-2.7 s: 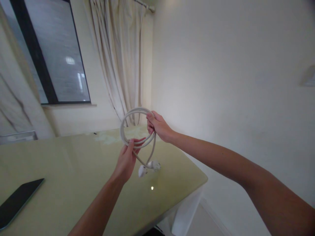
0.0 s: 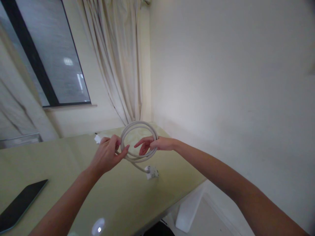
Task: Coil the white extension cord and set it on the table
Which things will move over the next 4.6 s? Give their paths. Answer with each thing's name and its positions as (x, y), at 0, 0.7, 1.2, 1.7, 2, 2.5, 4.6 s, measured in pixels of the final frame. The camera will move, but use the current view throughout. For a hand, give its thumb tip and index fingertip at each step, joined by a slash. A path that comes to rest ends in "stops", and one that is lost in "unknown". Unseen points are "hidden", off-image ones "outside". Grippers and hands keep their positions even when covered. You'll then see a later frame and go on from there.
white extension cord with power strip: (139, 149) (132, 168) (134, 171) (132, 162) (140, 157) (155, 149) (154, 139)
left hand: (127, 146)/(121, 147) (113, 152)/(109, 154) (121, 158)/(127, 163) (117, 151)/(118, 162) (135, 156)/(135, 162) (145, 172)/(149, 180) (139, 169)/(141, 173)
right hand: (152, 151)/(136, 149) (141, 173)/(126, 178) (140, 174)/(134, 175) (138, 171)/(135, 181) (148, 157)/(146, 161) (154, 141)/(157, 141) unknown

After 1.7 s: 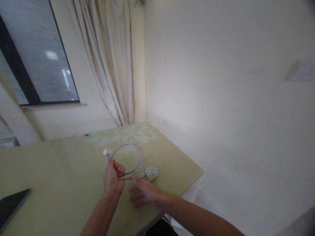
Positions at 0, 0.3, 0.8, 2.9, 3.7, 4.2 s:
white extension cord with power strip: (129, 164) (137, 159) (152, 150) (150, 140) (150, 140) (148, 143)
left hand: (112, 154)/(114, 165) (131, 158)/(131, 164) (142, 173)/(146, 182) (136, 171)/(138, 174) (123, 158)/(125, 165) (121, 165)/(123, 163)
right hand: (135, 173)/(132, 184) (144, 158)/(142, 162) (150, 141)/(152, 142) unknown

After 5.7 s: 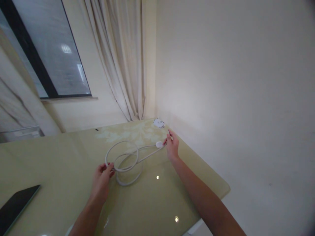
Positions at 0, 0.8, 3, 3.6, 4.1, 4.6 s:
white extension cord with power strip: (132, 161) (128, 169) (137, 135) (137, 131) (129, 135) (123, 141)
left hand: (113, 163)/(111, 164) (106, 163)/(105, 160) (102, 118)/(107, 114) (126, 137)/(127, 135) (125, 139)/(123, 130) (127, 136)/(125, 135)
right hand: (167, 134)/(167, 130) (185, 129)/(184, 129) unknown

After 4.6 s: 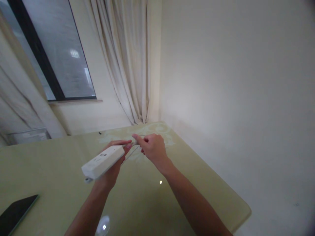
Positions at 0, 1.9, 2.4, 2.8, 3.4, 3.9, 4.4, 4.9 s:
white extension cord with power strip: (125, 151) (151, 144) (136, 162) (141, 169) (139, 157) (137, 151) (141, 153) (139, 150)
right hand: (133, 135)/(141, 147) (200, 125)/(195, 129) (142, 128)/(140, 129) (118, 160)/(116, 159) (138, 131)/(137, 138) (144, 125)/(142, 132) (141, 125)/(140, 132) (148, 121)/(144, 130)

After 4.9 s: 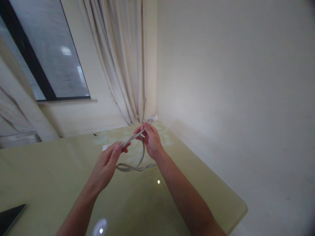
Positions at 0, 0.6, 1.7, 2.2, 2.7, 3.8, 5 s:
white extension cord with power strip: (137, 152) (136, 147) (137, 155) (134, 157) (133, 162) (135, 157) (142, 158)
right hand: (146, 122)/(142, 131) (155, 120)/(149, 130) (165, 113)/(157, 119) (156, 127)/(159, 135) (156, 134)/(152, 142) (158, 161)/(156, 155) (160, 154)/(159, 147)

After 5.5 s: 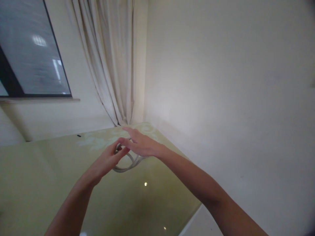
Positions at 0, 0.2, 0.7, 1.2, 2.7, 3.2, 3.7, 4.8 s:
white extension cord with power strip: (127, 161) (128, 163) (117, 150) (111, 151) (127, 152) (129, 153) (130, 153) (116, 154)
left hand: (131, 146)/(128, 148) (134, 151)/(128, 145) (125, 147)/(116, 147) (101, 139)/(95, 146) (109, 144)/(108, 152) (121, 140)/(117, 149) (122, 138)/(119, 147) (111, 144)/(110, 145)
right hand: (118, 143)/(120, 128) (108, 146)/(114, 135) (112, 132)/(105, 134) (127, 149)/(129, 156) (159, 139)/(163, 141) (144, 145)/(147, 143) (134, 141)/(138, 139) (143, 141)/(146, 143)

